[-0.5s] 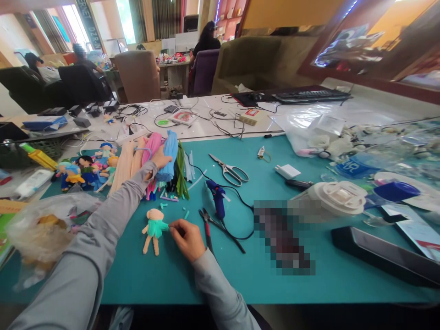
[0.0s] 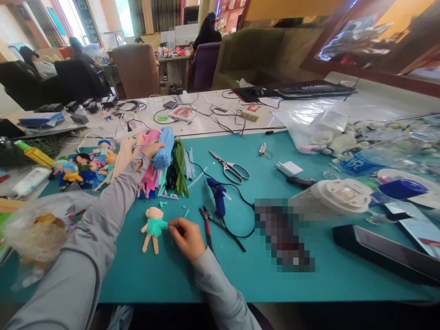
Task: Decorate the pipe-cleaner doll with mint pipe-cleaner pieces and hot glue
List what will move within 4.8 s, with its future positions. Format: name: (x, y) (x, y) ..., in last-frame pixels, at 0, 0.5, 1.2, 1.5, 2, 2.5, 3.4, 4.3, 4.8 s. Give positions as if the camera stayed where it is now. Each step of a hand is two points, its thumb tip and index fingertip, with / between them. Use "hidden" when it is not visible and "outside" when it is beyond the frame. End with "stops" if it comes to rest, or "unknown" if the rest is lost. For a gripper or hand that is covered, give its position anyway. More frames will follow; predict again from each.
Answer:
bundle of light blue pipe cleaners: (164, 148) (170, 151) (177, 156) stops
bundle of pink pipe cleaners: (148, 145) (148, 145) (151, 149) (144, 154) (144, 154) (151, 148) (148, 149) stops
right hand: (172, 226)/(167, 229) (172, 226)/(167, 229) (172, 226)/(167, 229) (171, 225)/(167, 228) (172, 225)/(167, 228) (172, 225)/(168, 228) (173, 224)/(168, 227) (154, 187)/(150, 183) (151, 188)/(148, 192)

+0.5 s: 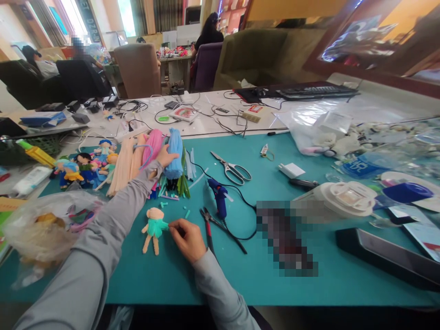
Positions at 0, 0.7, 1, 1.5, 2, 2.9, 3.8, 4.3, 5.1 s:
long mint pipe cleaner: hidden hidden hidden hidden hidden hidden (162, 167) (159, 174) (198, 229)
right hand: (172, 227)/(167, 230) (172, 227)/(168, 230) (172, 226)/(168, 229) (172, 226)/(167, 229) (173, 226)/(168, 229) (173, 225)/(169, 228) (155, 188)/(151, 184) (151, 189)/(149, 193) (230, 273)/(229, 269)

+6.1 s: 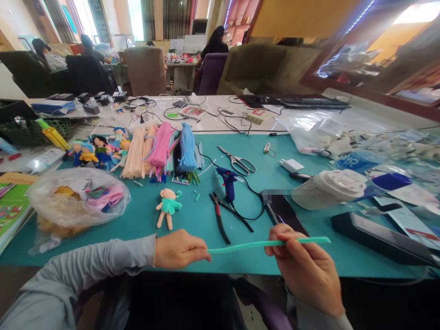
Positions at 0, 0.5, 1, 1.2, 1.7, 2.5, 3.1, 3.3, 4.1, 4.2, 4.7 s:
long mint pipe cleaner: (251, 245) (210, 241) (210, 242) (206, 243) (208, 250) (205, 245) (205, 245) stops
left hand: (207, 248)/(210, 260) (167, 199)/(165, 190) (165, 199)/(160, 186) (168, 202)/(163, 190) (173, 211)/(169, 197) (167, 204)/(171, 192) (170, 205)/(172, 192) (167, 205)/(172, 192) (168, 209)/(171, 195) (167, 208)/(171, 195) (167, 208)/(168, 200)
right hand: (291, 238)/(282, 236) (186, 191)/(187, 201) (182, 193)/(184, 200) (177, 203)/(180, 204) (182, 206)/(183, 208) (177, 207)/(178, 199) (178, 205)/(180, 201) (180, 203)/(183, 200) (181, 201)/(182, 200) (181, 201)/(182, 200) (181, 199)/(179, 196)

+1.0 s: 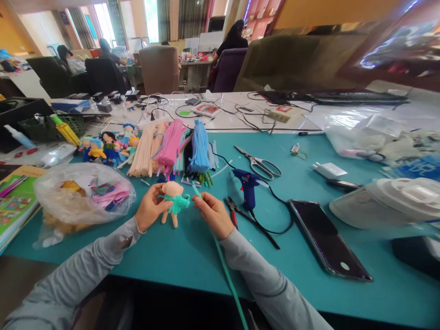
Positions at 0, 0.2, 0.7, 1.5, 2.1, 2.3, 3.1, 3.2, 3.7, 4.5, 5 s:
pipe-cleaner doll with mint dress: (175, 202) (177, 205) (180, 211) (177, 208) (178, 208) (179, 208) (180, 209) (180, 209) (180, 209) (174, 207) (176, 209)
long mint pipe cleaner: (223, 257) (218, 258) (220, 267) (217, 261) (217, 260) (216, 258) stops
left hand: (172, 202)/(166, 187) (175, 205)/(170, 191) (180, 216)/(176, 199) (174, 207)/(179, 194) (177, 209)/(180, 194) (173, 208)/(180, 193) (174, 213)/(179, 197) (174, 212)/(178, 197) (173, 212)/(175, 203) (165, 202)/(170, 195) (166, 206)/(169, 201)
right hand: (192, 196)/(193, 204) (185, 207)/(188, 208) (190, 211)/(191, 213) (185, 212)/(187, 203) (187, 209)/(189, 205) (189, 207)/(191, 204) (190, 205)/(191, 204) (190, 205)/(191, 203) (189, 203)/(188, 199) (196, 197)/(187, 208) (186, 206)/(183, 200)

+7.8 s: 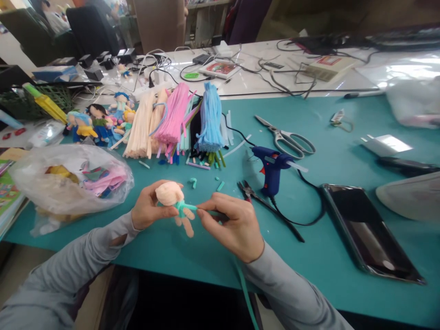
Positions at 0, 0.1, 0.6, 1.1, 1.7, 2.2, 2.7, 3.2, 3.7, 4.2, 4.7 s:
pipe-cleaner doll with mint dress: (178, 206) (178, 206) (177, 207) (177, 205) (176, 204) (177, 203) (179, 202) (176, 201) (178, 197) (182, 198) (188, 191)
long mint pipe cleaner: (237, 264) (238, 264) (238, 267) (239, 268) (237, 258) (236, 257) (234, 255) (233, 251) (232, 251) stops
left hand: (180, 213)/(179, 188) (181, 213)/(179, 189) (180, 218)/(179, 193) (181, 215)/(177, 190) (181, 210)/(176, 187) (178, 205)/(178, 185) (173, 199)/(179, 180) (165, 181)/(185, 181) (174, 197)/(181, 180) (177, 193)/(184, 182) (177, 207)/(180, 187)
right hand: (201, 206)/(195, 216) (200, 206)/(195, 216) (198, 209)/(195, 219) (201, 209)/(190, 214) (195, 208)/(200, 213) (198, 207)/(199, 211) (198, 204)/(200, 209) (199, 203)/(200, 208) (200, 201)/(201, 205) (192, 203)/(198, 208) (198, 194)/(205, 202)

